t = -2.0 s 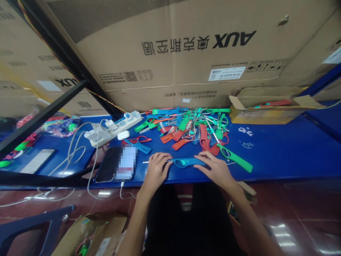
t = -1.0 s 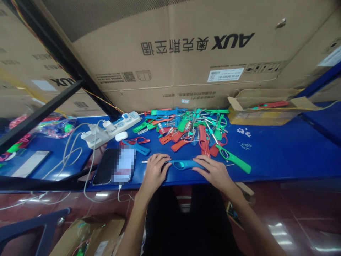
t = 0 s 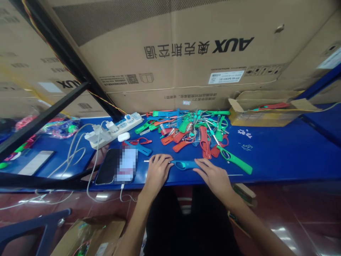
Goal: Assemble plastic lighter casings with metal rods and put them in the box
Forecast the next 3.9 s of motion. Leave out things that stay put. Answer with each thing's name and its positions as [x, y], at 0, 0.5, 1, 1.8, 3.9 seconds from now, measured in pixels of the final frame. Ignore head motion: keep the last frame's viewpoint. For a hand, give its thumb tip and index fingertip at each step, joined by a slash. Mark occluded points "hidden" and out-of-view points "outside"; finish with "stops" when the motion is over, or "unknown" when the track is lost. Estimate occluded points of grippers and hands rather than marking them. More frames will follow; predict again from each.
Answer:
blue lighter with metal rod: [182, 165] [181, 164] [173, 171] [190, 202] [170, 162]
left hand: [172, 162]/[175, 161] [171, 166]/[163, 156] [171, 161]/[177, 164] [202, 193]/[199, 203] [171, 151]/[175, 154]
right hand: [197, 167]/[194, 160] [203, 168]/[198, 162] [182, 190]/[181, 190] [192, 180]/[185, 182] unknown

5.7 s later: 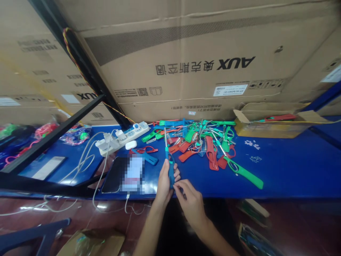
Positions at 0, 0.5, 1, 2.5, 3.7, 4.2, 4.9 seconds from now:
blue lighter with metal rod: [170, 168] [170, 169] [168, 169] [170, 166] [169, 167] [167, 166] [179, 169]
small purple-handled screwdriver: hidden hidden hidden [195, 173] [194, 173] [192, 171] [205, 171]
left hand: [167, 157]/[172, 160] [167, 157]/[171, 159] [167, 159]/[169, 159] [167, 158]/[173, 166] [168, 158]/[173, 167] [166, 159]/[172, 164] [182, 164]/[178, 169]
right hand: [177, 187]/[173, 188] [176, 190]/[172, 188] [185, 183]/[185, 177] [199, 166]/[198, 170] [194, 167]/[196, 161] [193, 169]/[192, 161] [210, 164]/[211, 157]

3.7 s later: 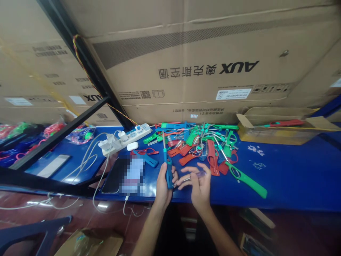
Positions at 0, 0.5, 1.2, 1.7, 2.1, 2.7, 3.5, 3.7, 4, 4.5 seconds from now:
blue lighter with metal rod: [168, 170] [167, 169] [179, 172] [181, 171] [181, 171] [181, 173] [181, 174] [182, 176] [184, 180] [186, 180]
small purple-handled screwdriver: [194, 177] [192, 175] [206, 176] [207, 177] [208, 177] [207, 178] [206, 180] [204, 184] [205, 186] [213, 183]
left hand: [168, 161]/[173, 170] [166, 162]/[172, 167] [183, 167]/[178, 173] [164, 170]/[162, 169] [145, 177]/[135, 170] [193, 194]/[191, 172] [194, 195]/[191, 174] [196, 199]/[193, 177] [194, 202]/[196, 183] [199, 194]/[202, 184]
right hand: [194, 171]/[197, 165] [193, 174]/[192, 165] [211, 169]/[212, 162] [208, 173]/[210, 163] [209, 173]/[210, 164] [206, 174]/[207, 165] [204, 178]/[206, 167] [200, 184]/[200, 171] [201, 187]/[201, 172] [209, 185]/[207, 174]

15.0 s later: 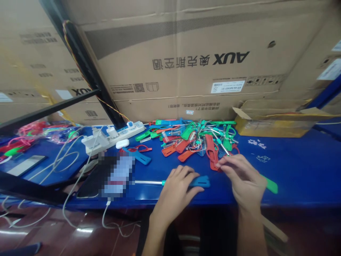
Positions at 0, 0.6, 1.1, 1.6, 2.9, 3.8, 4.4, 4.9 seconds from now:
small purple-handled screwdriver: [220, 165] [222, 165] [220, 165] [221, 166] [221, 167] [218, 164] [218, 166] [225, 174]
left hand: [204, 189]/[202, 176] [203, 187]/[202, 177] [203, 187]/[202, 176] [203, 187]/[202, 176] [202, 186]/[201, 176] [203, 186]/[202, 175] [207, 194]/[206, 182] [207, 193]/[207, 183]
right hand: [221, 164]/[222, 157] [225, 166]/[223, 156] [222, 169]/[222, 159] [220, 168]/[226, 157] [224, 169]/[220, 160] [215, 164]/[213, 155] [217, 162]/[212, 159] [224, 171]/[225, 169]

